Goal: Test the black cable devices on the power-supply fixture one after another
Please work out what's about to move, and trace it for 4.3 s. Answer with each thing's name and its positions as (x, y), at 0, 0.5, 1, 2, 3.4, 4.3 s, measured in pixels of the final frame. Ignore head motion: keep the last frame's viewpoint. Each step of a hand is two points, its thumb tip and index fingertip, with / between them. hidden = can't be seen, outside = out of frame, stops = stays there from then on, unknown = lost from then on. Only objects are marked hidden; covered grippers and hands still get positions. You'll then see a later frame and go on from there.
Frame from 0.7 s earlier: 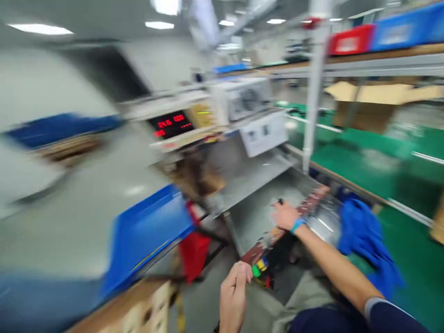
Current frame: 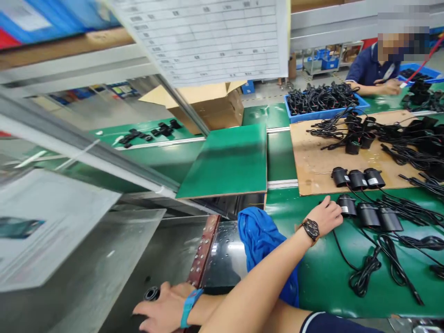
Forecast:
black round pump cover: (152, 294) (140, 311) outside outside hidden hidden
black pump with cable: (346, 205) (278, 304) outside hidden outside outside
left hand: (337, 219)/(339, 217) (293, 325)/(287, 283) outside unknown
right hand: (135, 332)/(132, 312) (132, 329)/(132, 312) outside unknown

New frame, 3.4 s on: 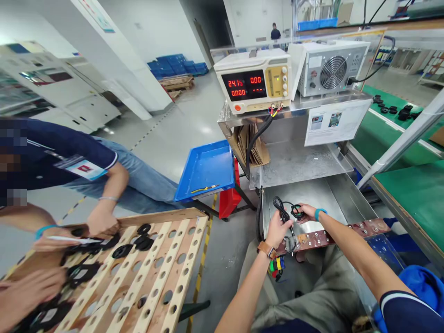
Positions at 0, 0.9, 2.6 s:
left hand: (294, 223)/(287, 213) (296, 222)/(290, 219) (286, 210)/(283, 208)

